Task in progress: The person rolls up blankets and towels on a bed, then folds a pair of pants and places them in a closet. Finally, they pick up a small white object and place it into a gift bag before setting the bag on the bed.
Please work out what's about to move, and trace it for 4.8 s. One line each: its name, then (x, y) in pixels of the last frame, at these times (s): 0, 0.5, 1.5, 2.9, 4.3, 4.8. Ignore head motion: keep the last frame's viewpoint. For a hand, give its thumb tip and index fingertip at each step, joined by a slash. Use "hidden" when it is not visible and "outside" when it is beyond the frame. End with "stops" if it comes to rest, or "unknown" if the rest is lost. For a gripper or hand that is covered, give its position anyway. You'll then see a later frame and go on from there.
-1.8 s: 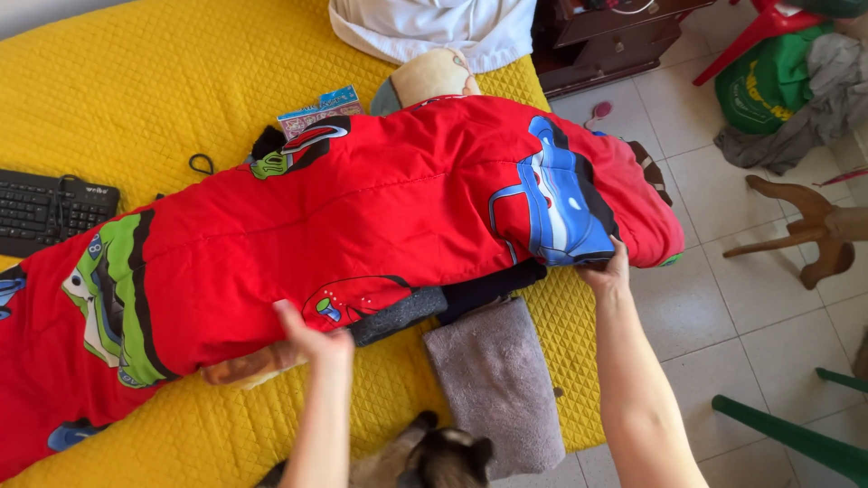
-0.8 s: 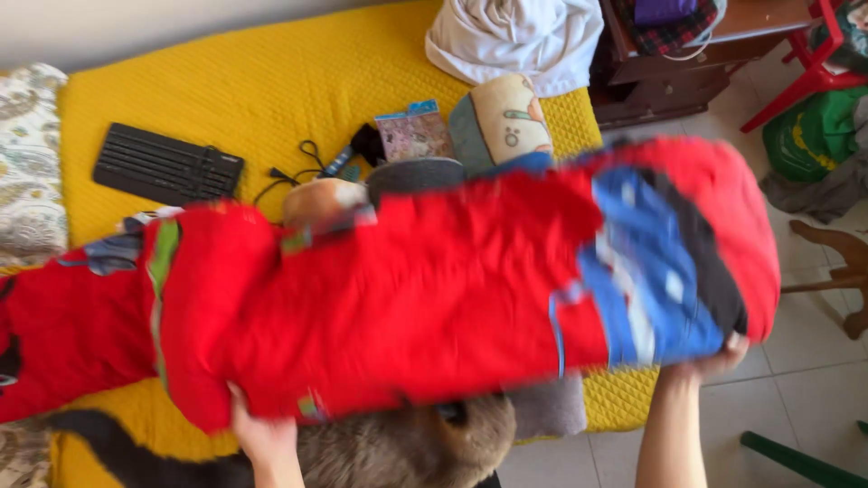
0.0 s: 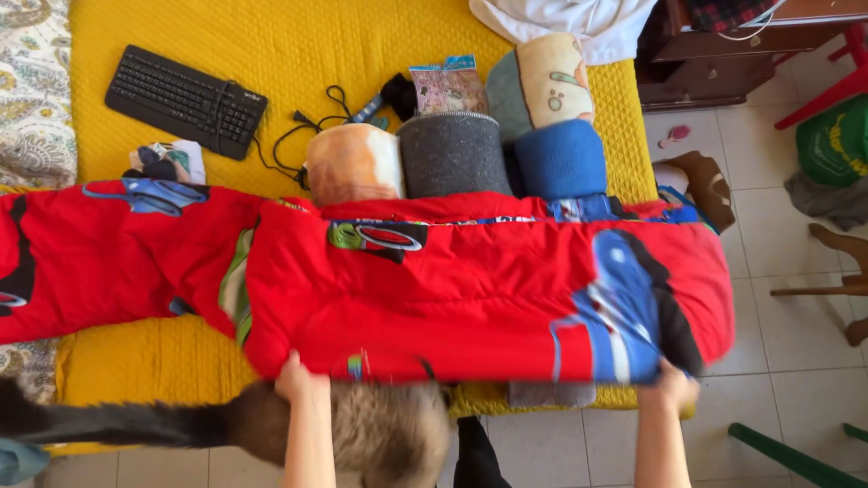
red cartoon-car blanket: (319, 287) (346, 293) (279, 263) (279, 263) (122, 350) (110, 339)
left hand: (296, 349)/(292, 348) (382, 277)/(394, 245) (329, 385)/(301, 375) (67, 366)/(85, 358) outside outside
right hand: (662, 352)/(671, 348) (573, 273)/(566, 235) (430, 325)/(413, 304) (218, 322)/(229, 327) outside/(12, 356) (1, 362)/(26, 356)

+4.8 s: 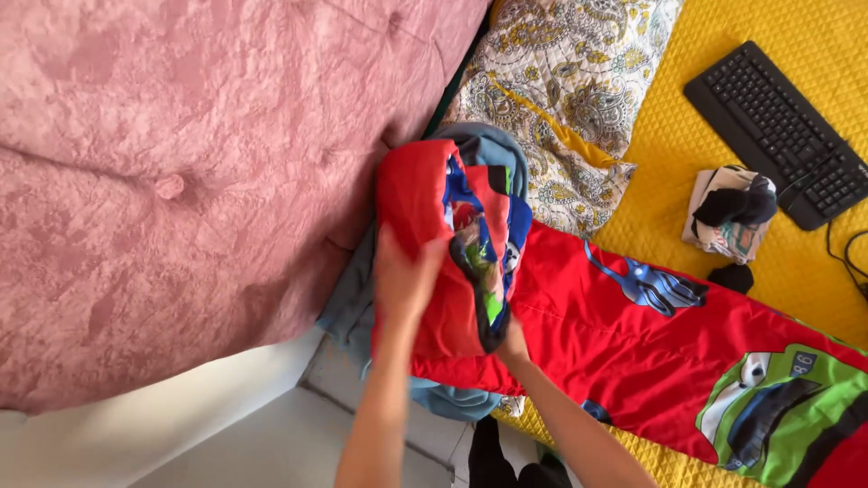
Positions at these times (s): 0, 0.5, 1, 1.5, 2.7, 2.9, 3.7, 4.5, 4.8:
red cartoon-car blanket: (570, 319) (571, 319) (581, 319) (570, 310) (582, 318) (576, 321) (600, 357) (618, 378) (662, 393)
left hand: (438, 246)/(386, 227) (376, 320)/(346, 253) (505, 340)/(491, 293) (433, 306)/(397, 274) (547, 341)/(541, 335) (563, 352)/(554, 344) (626, 380)/(611, 334) (632, 397)/(599, 377) (710, 450)/(680, 421)
right hand: (504, 295)/(500, 287) (475, 281)/(482, 244) (525, 293)/(530, 283) (462, 258)/(480, 231) (588, 262)/(559, 255) (613, 284)/(621, 275) (647, 368)/(649, 344) (663, 405)/(681, 380) outside/(750, 472)

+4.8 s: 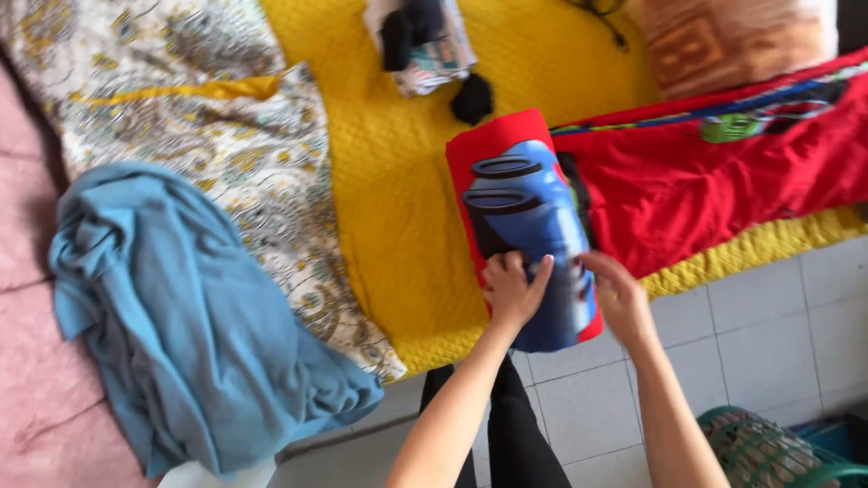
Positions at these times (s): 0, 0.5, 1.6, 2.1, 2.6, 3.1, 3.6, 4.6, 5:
red cartoon-car blanket: (529, 228) (599, 202) (479, 304) (423, 309) (431, 287) (519, 252) (534, 231) (559, 223) (603, 232)
left hand: (550, 266)/(523, 259) (521, 235)/(510, 211) (428, 251)/(381, 248) (385, 234)/(342, 214) (343, 295)/(345, 313) (551, 276)/(516, 230) (477, 276)/(460, 261) (606, 256)/(558, 257) (544, 245)/(546, 238)
right hand: (596, 276)/(583, 257) (617, 291)/(635, 256) (518, 367)/(511, 345) (470, 376)/(484, 343) (498, 332)/(496, 312) (622, 338)/(645, 310) (572, 299)/(594, 243) (596, 277)/(590, 277) (590, 276)/(650, 232)

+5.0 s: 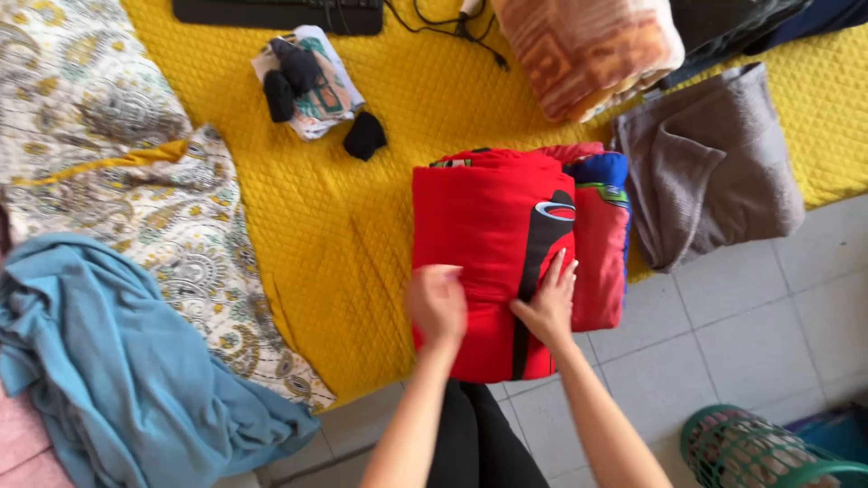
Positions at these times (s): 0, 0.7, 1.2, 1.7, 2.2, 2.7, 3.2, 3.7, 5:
red cartoon-car blanket: (499, 260) (520, 237) (428, 67) (448, 57) (445, 71) (456, 90) stops
grey-mauve towel: (708, 169) (708, 169) (708, 169) (708, 169) (708, 169) (793, 166) (731, 173) (741, 204) outside
left hand: (449, 280)/(452, 273) (485, 283)/(453, 239) (449, 130)/(375, 91) (507, 126)/(503, 80) (514, 118)/(493, 76) (572, 151)/(568, 111) (646, 262)/(623, 244) (640, 244)/(602, 238) (460, 344)/(436, 335)
right hand: (515, 304)/(565, 250) (575, 250)/(582, 225) (527, 89)/(531, 80) (504, 137)/(513, 103) (576, 170)/(596, 133) (634, 249)/(640, 226) (772, 182)/(779, 181) (651, 299)/(642, 284) outside

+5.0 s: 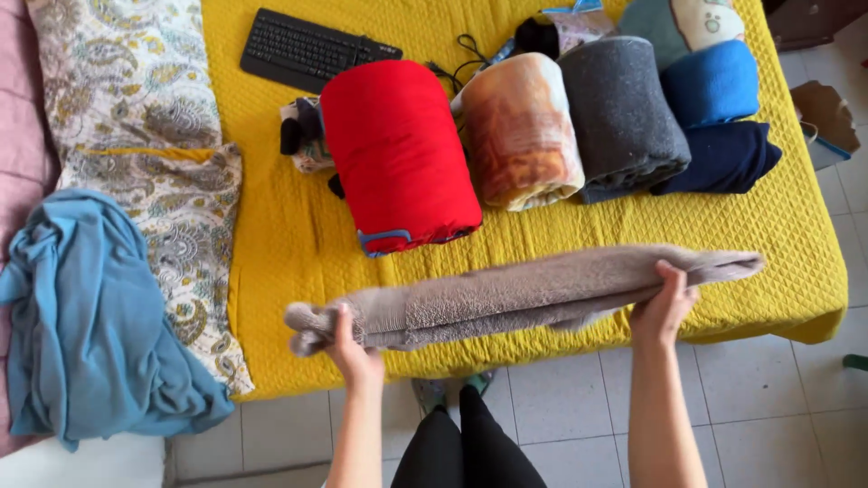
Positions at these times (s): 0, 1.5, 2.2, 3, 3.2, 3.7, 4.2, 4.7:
grey-mauve towel: (522, 296) (558, 343) (581, 327) (487, 270) (491, 273) (599, 247) (614, 250) (677, 239)
left hand: (342, 313)/(331, 308) (302, 326)/(316, 281) (237, 288)/(251, 263) (543, 330)/(541, 329) (626, 302)/(624, 304) (688, 215)/(695, 191) (718, 209)/(717, 204) (795, 176)/(794, 167)
right hand: (665, 269)/(671, 266) (861, 226)/(867, 214) outside (702, 324)/(705, 319) (709, 315)/(718, 308) (757, 294)/(754, 296) (770, 304)/(775, 300) (824, 316)/(826, 316)

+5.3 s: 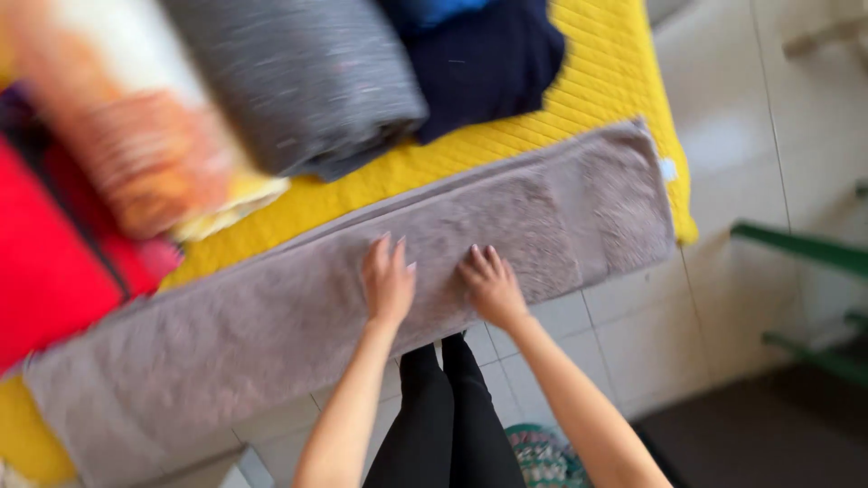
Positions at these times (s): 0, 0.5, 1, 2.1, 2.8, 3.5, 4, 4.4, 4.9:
grey-mauve towel: (359, 291) (369, 316) (285, 291) (289, 311) (279, 285) (259, 316) (291, 340) (341, 304) (397, 246)
left hand: (412, 267)/(401, 240) (242, 372)/(234, 365) (154, 399)/(137, 400) (156, 418)/(170, 406) (60, 354)/(67, 358) (90, 382)/(103, 374) (120, 420)/(79, 443) (283, 345)/(277, 331) (436, 281)/(461, 254)
right hand: (475, 294)/(467, 261) (337, 333)/(319, 305) (211, 322)/(192, 304) (269, 414)/(245, 380) (290, 263)/(291, 265) (197, 343)/(169, 344) (230, 419)/(207, 396) (426, 332)/(436, 314) (608, 251)/(590, 237)

